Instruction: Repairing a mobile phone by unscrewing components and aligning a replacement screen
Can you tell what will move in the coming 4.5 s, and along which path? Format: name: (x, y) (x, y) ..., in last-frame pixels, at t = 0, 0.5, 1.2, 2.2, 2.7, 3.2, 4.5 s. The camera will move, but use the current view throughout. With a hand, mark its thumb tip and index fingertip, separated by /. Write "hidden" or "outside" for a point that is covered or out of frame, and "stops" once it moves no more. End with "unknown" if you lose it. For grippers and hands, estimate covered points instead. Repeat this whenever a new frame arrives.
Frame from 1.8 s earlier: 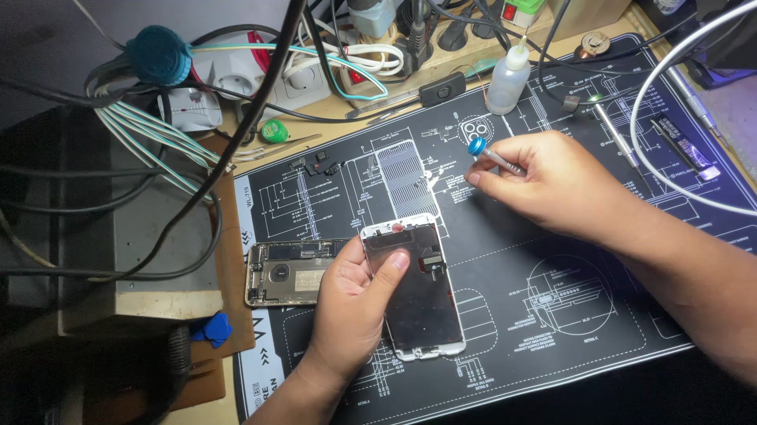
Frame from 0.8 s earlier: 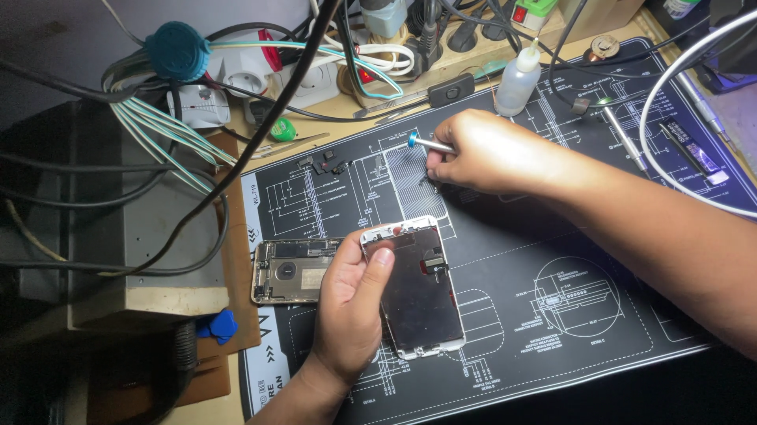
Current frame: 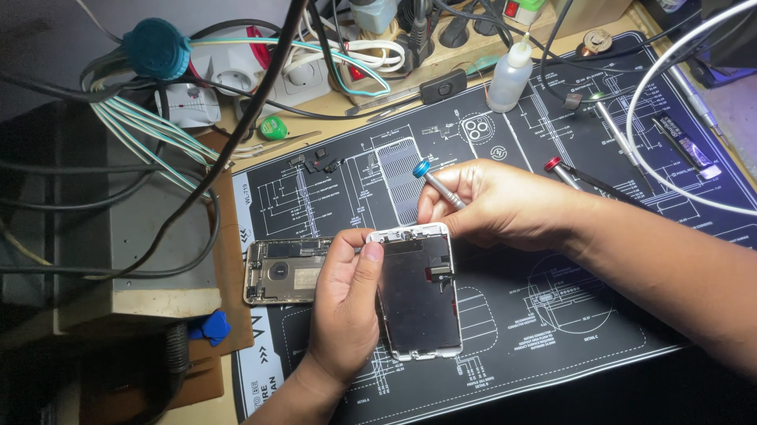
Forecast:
silver screwdriver with blue cap: (445, 190) (447, 194) (451, 202) (447, 212) (441, 219) (445, 216) (448, 220)
left hand: (374, 247)/(385, 249) (387, 252)/(364, 223) (387, 253)/(383, 244) (389, 254)/(385, 247) (394, 258)/(388, 240) (385, 261)/(383, 251) (384, 257)/(382, 250)
right hand: (424, 236)/(426, 226) (430, 233)/(416, 225) (429, 239)/(435, 234) (413, 240)/(403, 235) (399, 244)/(432, 249) (413, 252)/(408, 234) (414, 246)/(422, 252)

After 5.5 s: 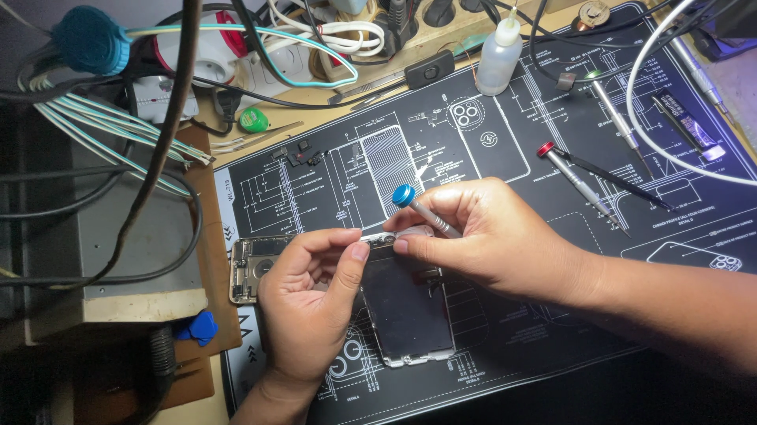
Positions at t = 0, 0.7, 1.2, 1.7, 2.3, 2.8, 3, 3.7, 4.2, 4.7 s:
silver screwdriver with blue cap: (432, 217) (429, 220) (432, 221) (432, 221) (432, 228) (428, 228) (429, 232) (441, 235) (447, 247) (446, 239)
left hand: (362, 247)/(356, 236) (363, 248)/(361, 240) (366, 249)/(367, 244) (364, 249)/(365, 237) (366, 254)/(371, 249) (365, 255)/(371, 244) (367, 254)/(371, 249) (375, 254)/(358, 246) (363, 262)/(364, 261) (364, 262)/(358, 259)
right hand: (395, 243)/(433, 256) (392, 248)/(386, 245) (393, 250)/(387, 249) (394, 246)/(394, 249) (397, 256)/(430, 267) (393, 250)/(429, 263) (393, 254)/(424, 267) (399, 242)/(447, 263) (406, 256)/(415, 269) (405, 249)/(419, 264)

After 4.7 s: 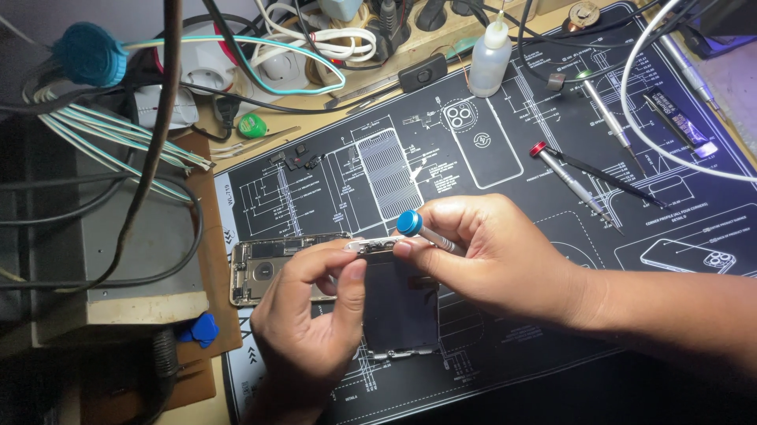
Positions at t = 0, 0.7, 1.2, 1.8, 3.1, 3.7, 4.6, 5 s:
white-framed phone screen assembly: (399, 297) (396, 299) (398, 305) (409, 297) stops
silver screwdriver with blue cap: (438, 238) (437, 243) (434, 252) (447, 189) (417, 168) (401, 236) (433, 214) (427, 210)
small metal bracket: (415, 172) (415, 172) (415, 172) hidden hidden hidden (402, 252) (390, 233)
left hand: (356, 262)/(351, 259) (358, 255)/(353, 245) (360, 257)/(358, 253) (371, 255)/(373, 231) (366, 249)/(364, 234) (382, 252)/(387, 263) (395, 272)/(403, 260) (376, 241)/(380, 236)
right hand: (398, 249)/(411, 264) (396, 254)/(405, 266) (395, 263)/(400, 273) (413, 214)/(413, 216) (412, 176)/(425, 168) (409, 240)/(400, 228) (407, 251)/(414, 259) (403, 234)/(417, 245)

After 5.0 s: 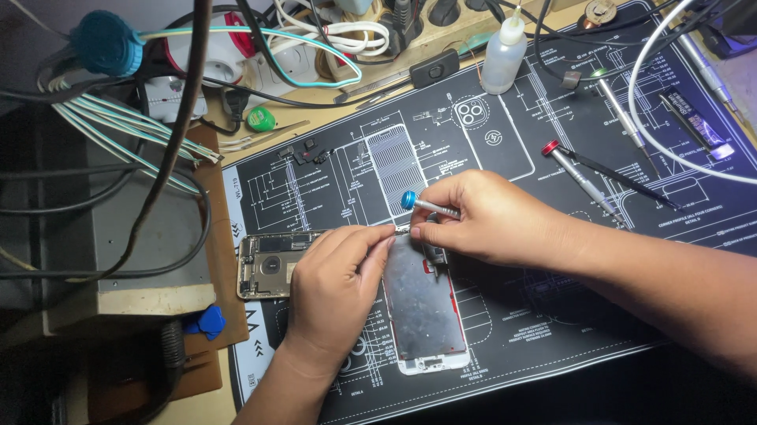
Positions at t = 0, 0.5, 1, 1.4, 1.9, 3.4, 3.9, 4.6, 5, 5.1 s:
silver screwdriver with blue cap: (438, 209) (442, 212) (438, 220) (439, 245) stops
right hand: (414, 233)/(427, 244) (437, 223)/(430, 222) (438, 233)/(434, 231) (449, 246)/(427, 242) (440, 258)/(416, 242) (443, 247)/(416, 238) (444, 249)/(414, 239) stops

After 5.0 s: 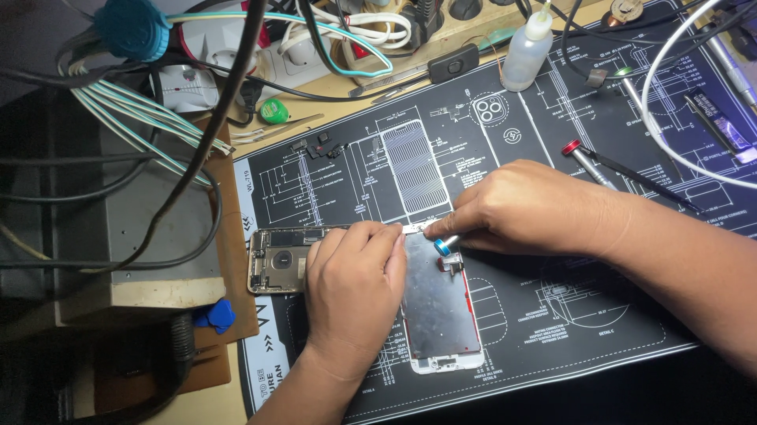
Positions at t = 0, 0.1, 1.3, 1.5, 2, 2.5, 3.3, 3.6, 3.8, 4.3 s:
silver screwdriver with blue cap: (455, 238) (456, 237) (494, 158) (517, 140) (555, 95) (526, 102) (515, 105) stops
left hand: (397, 238)/(399, 234) (398, 237)/(397, 220) (392, 255)/(405, 225) (390, 253)/(405, 225) (389, 253)/(403, 226) (401, 248)/(407, 226) stops
right hand: (457, 249)/(427, 238) (455, 251)/(427, 237) (488, 168)/(466, 157) (502, 156)/(475, 140) (526, 117)/(548, 35) (506, 118)/(563, 45) (495, 122)/(541, 49) stops

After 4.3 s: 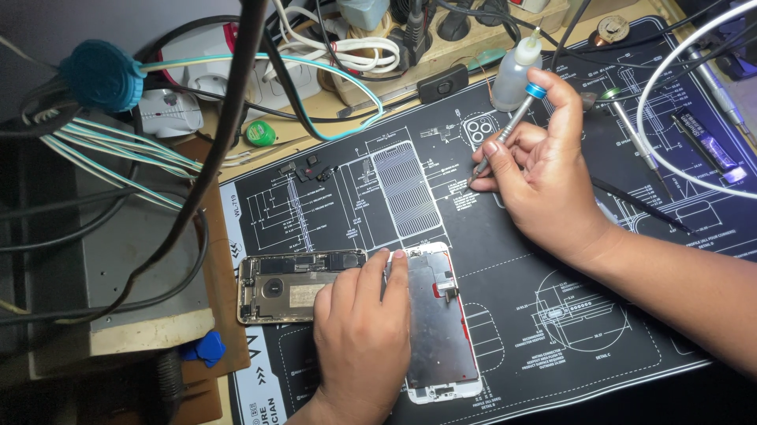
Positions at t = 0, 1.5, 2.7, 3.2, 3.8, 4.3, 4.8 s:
silver screwdriver with blue cap: (506, 132) (439, 226) (417, 243) (415, 248) (420, 244) (419, 249) (455, 237)
right hand: (487, 147)/(527, 79) (437, 245)/(442, 199) (422, 262)/(417, 230) (420, 259)/(415, 237) (421, 257)/(422, 234) (428, 259)/(420, 238) (455, 248)/(464, 232)

